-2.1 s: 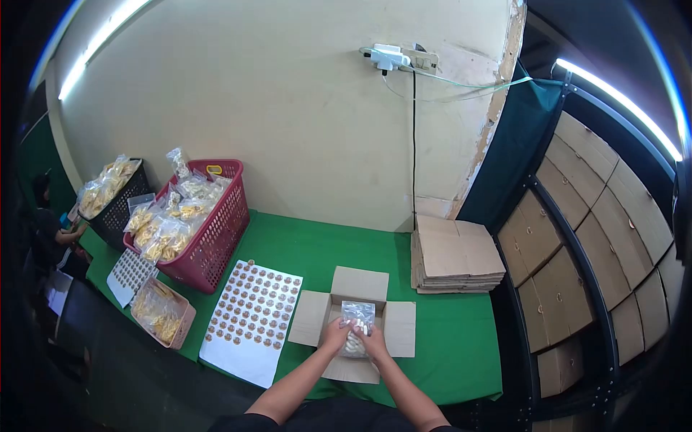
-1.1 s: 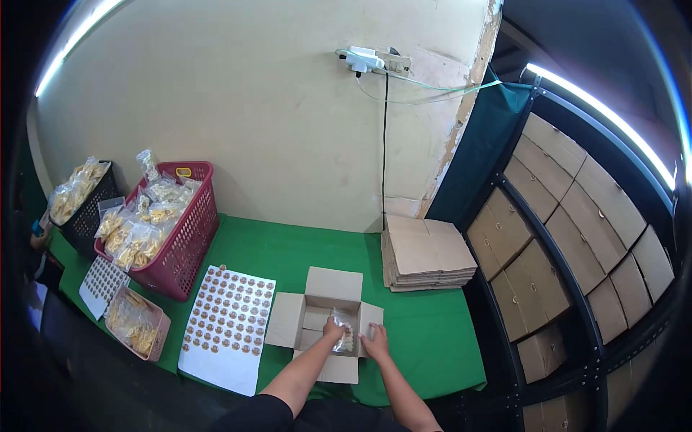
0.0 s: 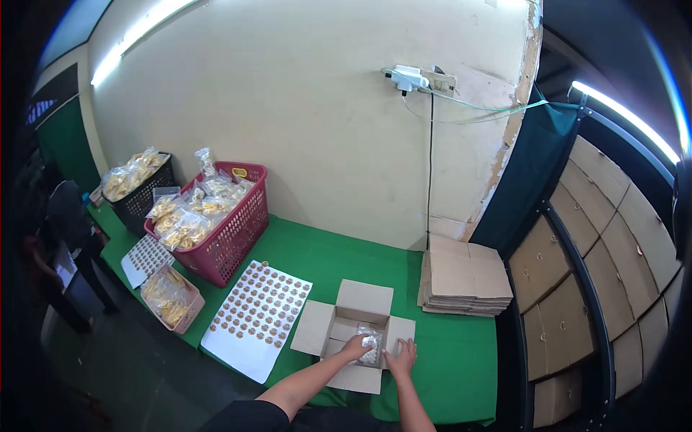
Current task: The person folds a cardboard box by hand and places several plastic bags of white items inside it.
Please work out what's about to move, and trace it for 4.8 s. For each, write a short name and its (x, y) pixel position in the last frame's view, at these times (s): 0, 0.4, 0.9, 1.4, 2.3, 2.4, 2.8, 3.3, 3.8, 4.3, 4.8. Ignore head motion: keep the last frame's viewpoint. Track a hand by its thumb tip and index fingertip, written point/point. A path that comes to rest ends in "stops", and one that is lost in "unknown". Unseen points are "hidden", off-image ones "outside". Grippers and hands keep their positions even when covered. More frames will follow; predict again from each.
clear plastic bag of white pieces: hidden hidden hidden hidden (210, 184) (208, 177) (213, 167) (287, 278) (328, 359) (366, 352) (372, 347)
left hand: (374, 347)/(369, 335) (364, 343)/(360, 330) (296, 285)/(298, 271) (208, 195)/(210, 186) (210, 171)/(211, 179) (207, 165)/(209, 172) (221, 167)/(225, 166) (288, 278)/(292, 275) (338, 344)/(342, 344) (365, 330)/(363, 329) (363, 325)/(361, 309)
right hand: (385, 353)/(401, 341) (382, 342)/(389, 333) (306, 286)/(315, 278) (231, 210)/(238, 201) (215, 180)/(218, 178) (208, 171)/(213, 169) (207, 186)/(214, 170) (287, 283)/(297, 279) (339, 348)/(345, 345) (375, 332)/(375, 333) (383, 327)/(379, 329)

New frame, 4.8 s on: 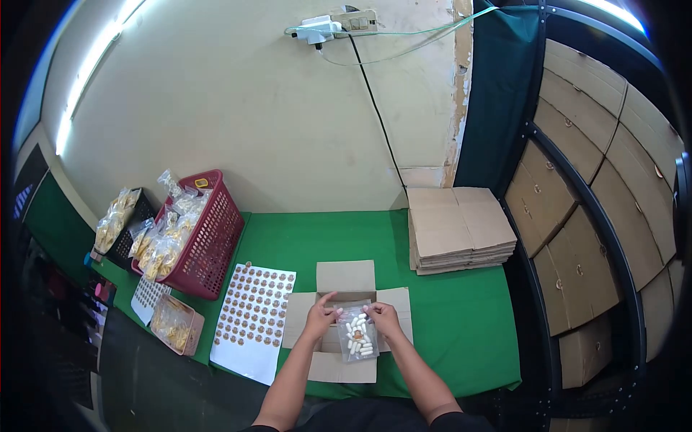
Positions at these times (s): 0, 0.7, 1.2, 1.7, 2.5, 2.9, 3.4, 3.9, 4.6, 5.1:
clear plastic bag of white pieces: (357, 333) (349, 326) (345, 332) (347, 324) (340, 324) (328, 326) (341, 324) (345, 323) stops
left hand: (341, 312)/(336, 294) (343, 305)/(341, 301) (331, 309)/(337, 305) (334, 309)/(331, 296) (333, 322)/(333, 325) (322, 324)/(318, 328) (339, 320)/(331, 323) (346, 323)/(339, 323) (346, 326)/(342, 319) (345, 328)/(334, 314)
right hand: (365, 308)/(362, 311) (349, 306)/(349, 304) (354, 311)/(353, 312) (343, 324)/(350, 313) (336, 328)/(345, 319) (340, 338)/(340, 324) (354, 335)/(348, 328) (359, 337)/(351, 326) (356, 346)/(351, 332) (352, 328)/(354, 320)

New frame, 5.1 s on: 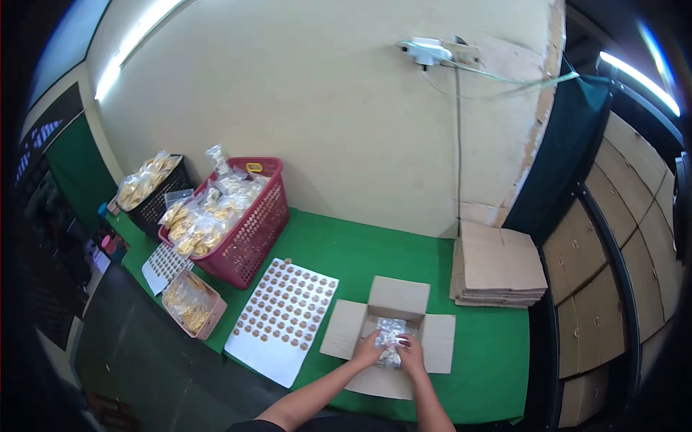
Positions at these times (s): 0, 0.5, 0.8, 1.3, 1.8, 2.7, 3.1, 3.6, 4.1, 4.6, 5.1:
clear plastic bag of white pieces: hidden hidden hidden hidden (222, 204) (244, 207) (317, 318) (365, 353) (391, 347) stops
left hand: (387, 344)/(378, 329) (327, 307)/(333, 297) (270, 211)/(276, 205) (201, 168)/(204, 172) (228, 194)/(230, 196) (247, 201)/(254, 200) (319, 313)/(323, 310) (373, 337)/(375, 336) (391, 324)/(393, 327) (385, 324)/(390, 329) (395, 331)/(401, 334)
right hand: (396, 345)/(398, 338) (370, 320)/(374, 317) (285, 215)/(289, 212) (202, 172)/(203, 170) (212, 202)/(218, 196) (237, 203)/(248, 200) (315, 319)/(332, 312) (381, 339)/(385, 337) (405, 331)/(402, 331) (408, 330)/(404, 330) (407, 332)/(410, 330)

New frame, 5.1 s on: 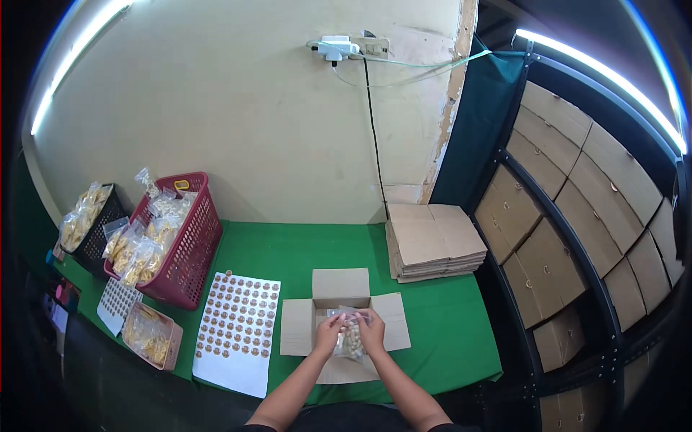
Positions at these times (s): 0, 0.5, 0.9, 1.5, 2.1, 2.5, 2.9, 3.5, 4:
clear plastic bag of white pieces: (352, 330) (352, 330) (352, 330) (352, 330) (352, 330) (338, 329) (347, 324) stops
clear plastic bag of white pieces: (349, 336) (342, 337) (339, 333) (343, 328) (336, 333) (317, 320) (325, 322) (330, 322) (330, 324)
left hand: (344, 317)/(351, 319) (335, 313)/(341, 319) (326, 311)/(333, 316) (334, 314)/(339, 313) (332, 326)/(332, 322) (318, 314)/(307, 307) (330, 321)/(316, 309) (336, 322)/(332, 308) (339, 326)/(337, 310)
right hand: (356, 315)/(359, 313) (352, 317)/(351, 313) (352, 315)/(353, 303) (339, 325)/(349, 313) (333, 337)/(349, 314) (334, 332)/(343, 305) (336, 334)/(343, 309) (340, 342)/(344, 314) (340, 341)/(345, 314)

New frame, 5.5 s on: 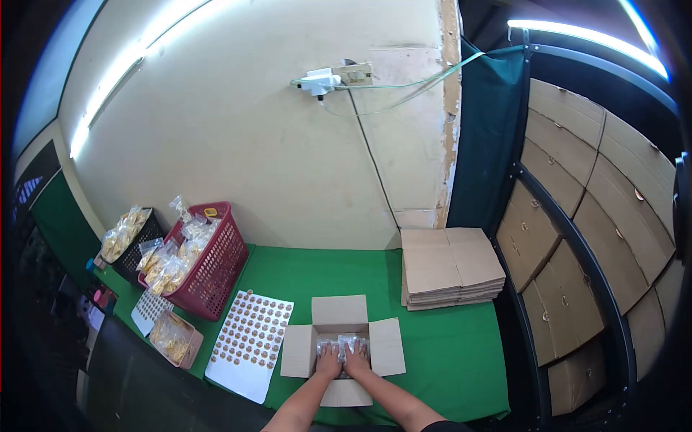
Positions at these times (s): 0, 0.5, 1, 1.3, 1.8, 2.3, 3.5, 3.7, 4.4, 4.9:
clear plastic bag of white pieces: hidden hidden hidden hidden (200, 240) (193, 230) (305, 354) (313, 361) (343, 355) (345, 357)
left hand: (342, 361)/(337, 344) (339, 350)/(336, 337) (282, 310)/(283, 300) (216, 264)/(216, 256) (200, 233)/(203, 232) (189, 223)/(193, 225) (307, 341)/(309, 332) (318, 342)/(320, 342) (335, 333)/(336, 336) (332, 336)/(331, 339)
right hand: (342, 362)/(346, 342) (338, 352)/(344, 337) (308, 308)/(313, 301) (234, 265)/(238, 260) (202, 236)/(205, 231) (192, 234)/(196, 226) (311, 338)/(318, 335) (321, 344)/(330, 344) (347, 338)/(356, 338) (349, 339)/(355, 340)

